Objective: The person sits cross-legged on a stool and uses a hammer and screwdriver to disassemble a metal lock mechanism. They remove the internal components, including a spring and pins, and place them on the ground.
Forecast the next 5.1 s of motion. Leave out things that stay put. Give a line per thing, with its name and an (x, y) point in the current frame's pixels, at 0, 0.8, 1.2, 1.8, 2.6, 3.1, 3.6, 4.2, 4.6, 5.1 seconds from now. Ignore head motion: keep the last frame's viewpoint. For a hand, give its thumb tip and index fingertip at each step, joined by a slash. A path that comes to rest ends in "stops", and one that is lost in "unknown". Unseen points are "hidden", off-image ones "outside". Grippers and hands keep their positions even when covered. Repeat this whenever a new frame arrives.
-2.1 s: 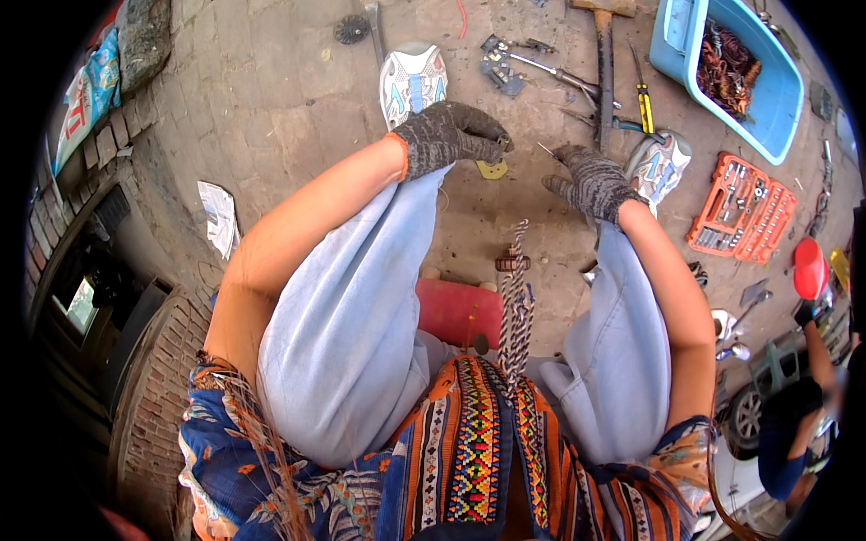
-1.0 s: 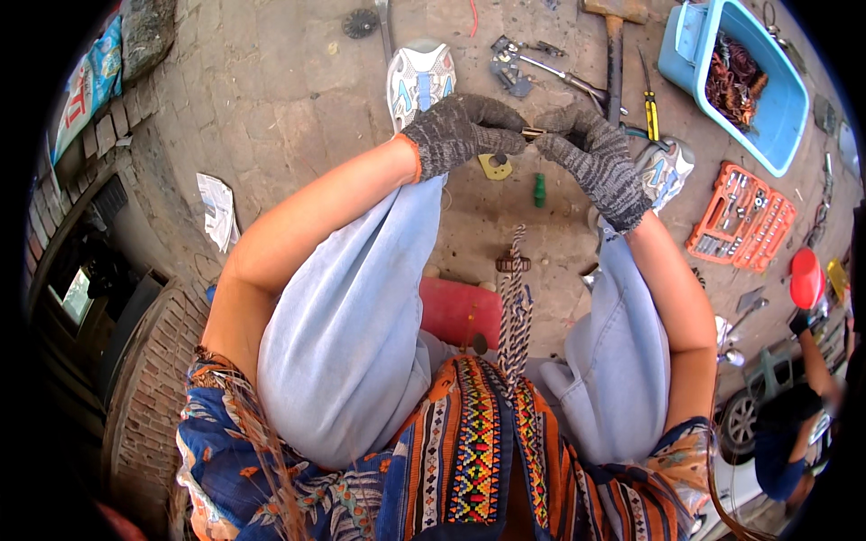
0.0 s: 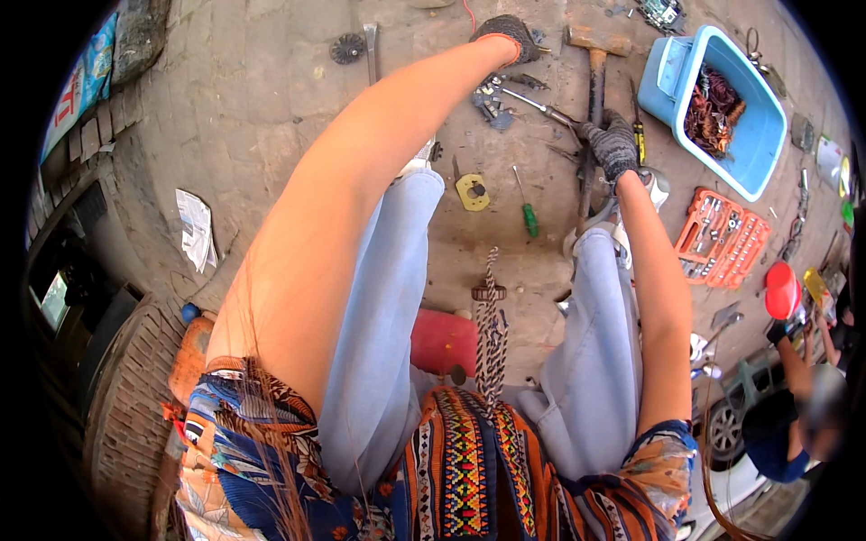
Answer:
hammer with long dark handle: (597, 95) (586, 84) (582, 79) (605, 102) (614, 111) stops
small brass contact piece: (544, 50) (523, 40) (523, 40) (523, 40) (523, 40) hidden hidden hidden hidden hidden
left hand: (532, 50)/(516, 40) (485, 38)/(481, 32) (476, 33)/(475, 30) (477, 32)/(484, 24) (546, 115)/(559, 93) (523, 43)/(517, 27) (523, 48)/(515, 33) outside (459, 84)/(465, 64) (487, 84)/(486, 69)
right hand: (584, 126)/(601, 114) (585, 123)/(595, 121) (581, 119)/(593, 118) (594, 131)/(593, 151) (566, 124)/(568, 107) (543, 167)/(545, 159) (536, 186)/(537, 163) (539, 187)/(538, 174) (542, 175)/(541, 160) (567, 162)/(557, 157)

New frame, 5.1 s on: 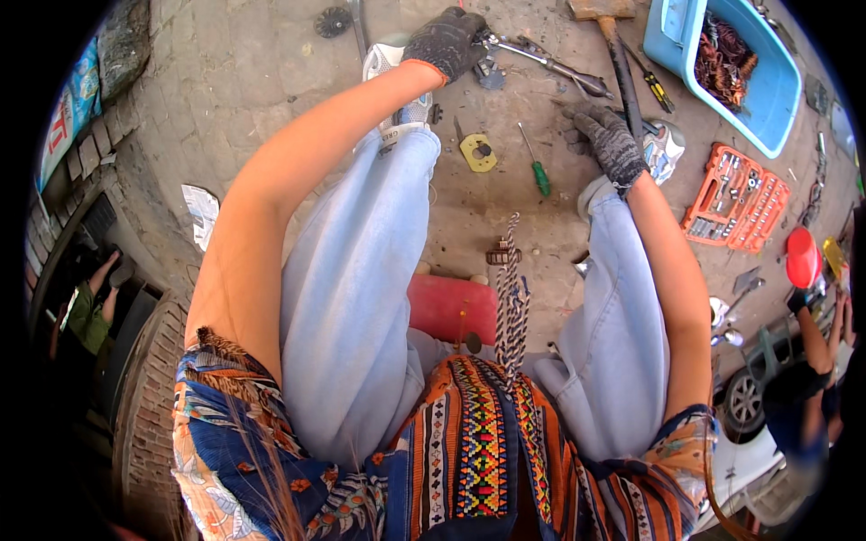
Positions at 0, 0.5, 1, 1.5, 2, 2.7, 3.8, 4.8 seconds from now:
grey metal mechanism with contact tabs: (489, 73) (489, 73) (489, 73) (489, 73) (489, 73) (489, 73) (525, 79) (550, 119)
dark metal plate mechanism with copper coil: (532, 45) (532, 45) (532, 45) (532, 45) (532, 45) (532, 45) (545, 13) (575, 22)
left hand: (483, 42)/(481, 27) (534, 114)/(532, 111) (434, 23)/(433, 11) (417, 13)/(410, 7) (407, 11)/outside (493, 40)/(499, 25) (541, 27)/(539, 27) (520, 49)/(539, 32)
right hand: (575, 117)/(565, 113) (556, 122)/(544, 108) (560, 100)/(564, 87) (543, 94)/(548, 88) (518, 106)/(523, 101) (551, 115)/(555, 111) (555, 78)/(535, 73) (557, 156)/(546, 110)

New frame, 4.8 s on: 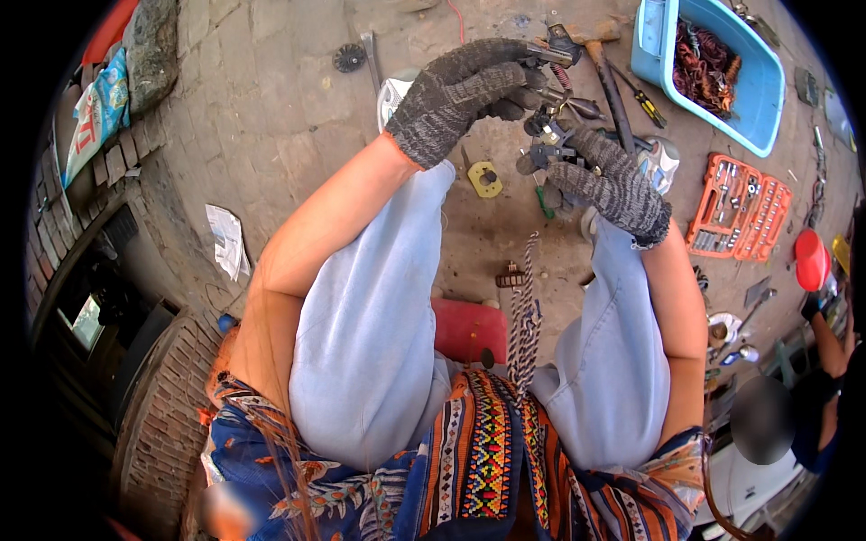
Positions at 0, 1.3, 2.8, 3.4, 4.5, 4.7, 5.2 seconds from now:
grey metal mechanism with contact tabs: (544, 139) (487, 219) hidden hidden (531, 142) (537, 163) (458, 207)
dark metal plate mechanism with copper coil: (559, 47) (566, 115) (566, 124) (569, 132) (557, 128) (562, 153) (537, 149)
left hand: (510, 76)/(528, 59) (536, 161)/(568, 138) (518, 125)/(550, 87) (519, 136)/(552, 97) (529, 166)/(535, 117) (524, 190)/(545, 138) (497, 163)/(521, 128)
right hand: (552, 174)/(542, 133) (586, 135)/(581, 110) (592, 156)/(569, 134) (591, 170)/(570, 145) (579, 146)/(558, 126) (569, 179)/(551, 143) (560, 159)/(552, 144)

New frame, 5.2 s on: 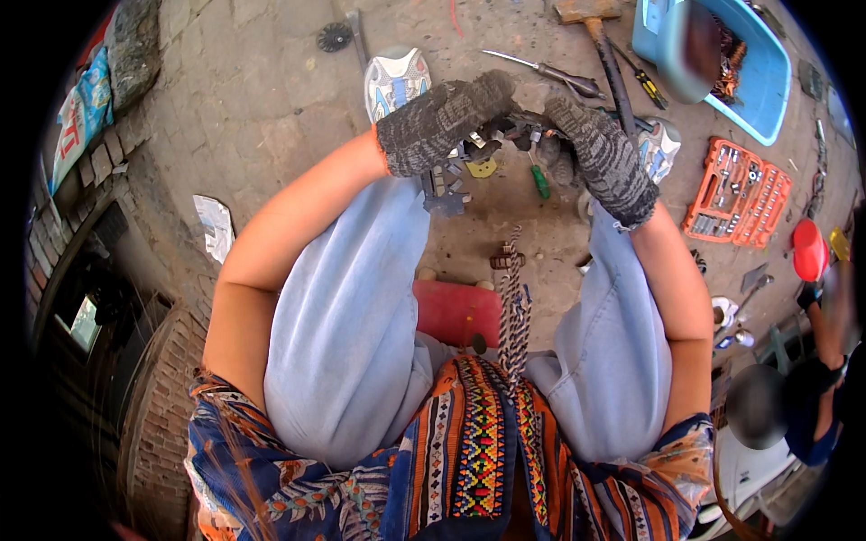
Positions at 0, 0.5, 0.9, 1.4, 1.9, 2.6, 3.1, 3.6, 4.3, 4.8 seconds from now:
grey metal mechanism with contact tabs: (447, 187) (447, 216) (454, 219) (446, 219) (459, 230) hidden hidden (427, 245) (451, 229) (452, 215)
dark metal plate mechanism with copper coil: (528, 128) (536, 115) (541, 116) (538, 109) (549, 115) (528, 133) (547, 146) (561, 175) (563, 144) (547, 130)
left hand: (485, 144)/(511, 106) (485, 159)/(531, 150) (492, 171)/(533, 148) (518, 148)/(530, 143) (529, 143)/(536, 138) (486, 117)/(507, 95) (470, 153)/(517, 124) (485, 188)/(526, 175) (504, 154)/(518, 130) (495, 143)/(512, 115)
right hand: (551, 139)/(543, 123) (565, 131)/(542, 89) (557, 133)/(545, 85) (544, 141)/(545, 109) (560, 109)/(552, 78) (548, 113)/(519, 118) (551, 165)/(549, 128) (562, 215)/(552, 141) (561, 177)/(560, 109) (552, 147)/(555, 110)

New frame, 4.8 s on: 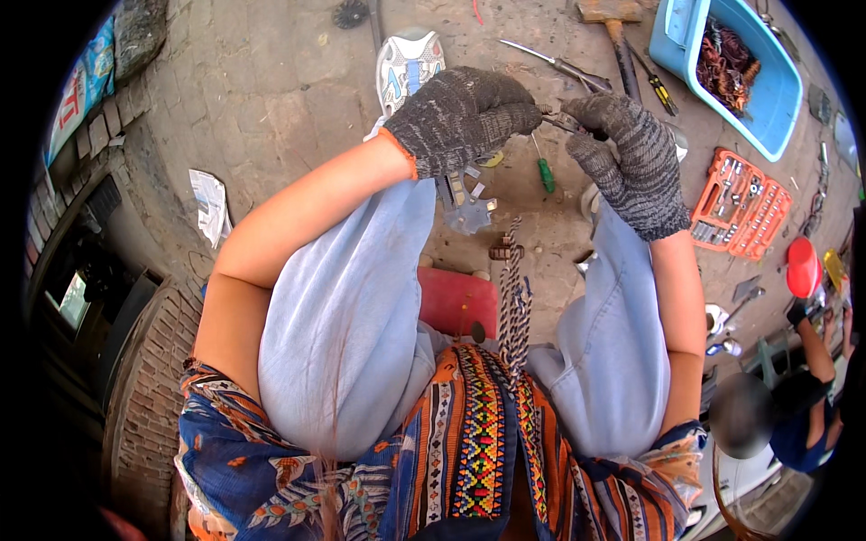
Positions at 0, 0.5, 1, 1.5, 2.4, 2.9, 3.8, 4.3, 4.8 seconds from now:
grey metal mechanism with contact tabs: (464, 200) (461, 214) (459, 227) hidden hidden (436, 175) (476, 176) (458, 134) (434, 199)
dark metal plate mechanism with copper coil: (568, 123) (554, 146) (574, 133) (563, 144) (568, 143) (570, 139) (566, 166) (561, 59) (558, 111)
left hand: (514, 131)/(534, 105) (490, 150)/(529, 128) (502, 180)/(541, 150) (504, 137)/(549, 115) (503, 107)/(542, 88) (519, 142)/(535, 141) (512, 134)/(554, 118) (503, 67)/(503, 74) (501, 161)/(529, 159)
right hand: (573, 140)/(579, 104) (576, 151)/(557, 123) (590, 134)/(579, 96) (566, 138)/(551, 149) (569, 130)/(569, 161) (592, 183)/(571, 162) (572, 159)/(542, 160) (622, 144)/(613, 107) (590, 129)/(572, 97)

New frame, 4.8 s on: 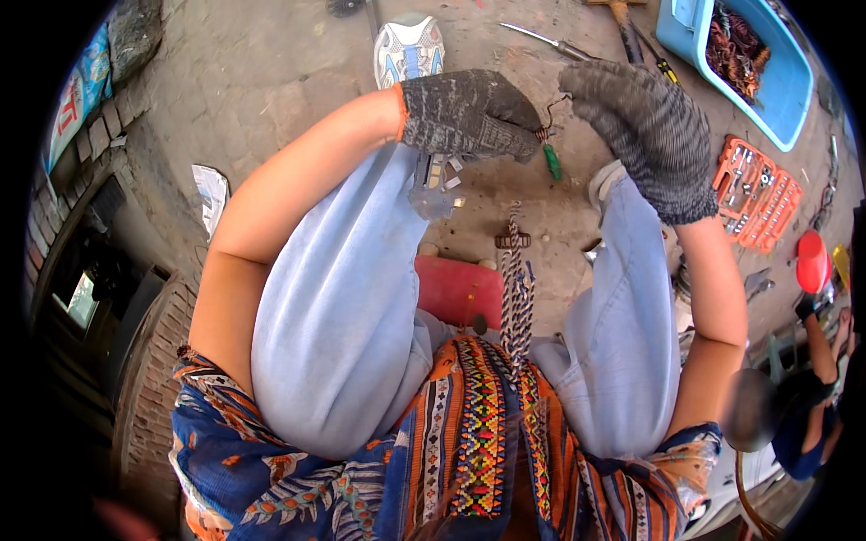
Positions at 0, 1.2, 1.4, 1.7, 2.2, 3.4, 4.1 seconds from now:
grey metal mechanism with contact tabs: (436, 187) (452, 173) (450, 150) (459, 169) hidden (458, 129) (477, 167)
dark metal plate mechanism with copper coil: (566, 95) (554, 97) (559, 165) (550, 182) (533, 212) (558, 144) (625, 57)
left hand: (505, 147)/(535, 145) (511, 127)/(540, 111) (499, 100)/(519, 83) (503, 143)/(534, 127) (501, 117)/(544, 94) (486, 92)/(513, 66) (509, 133)/(538, 114)
right hand: (599, 115)/(580, 81) (561, 123)/(540, 71) (543, 184)/(536, 135) (652, 53)/(570, 42) (546, 176)/(504, 166) (560, 141)/(533, 126) (597, 82)/(566, 58)

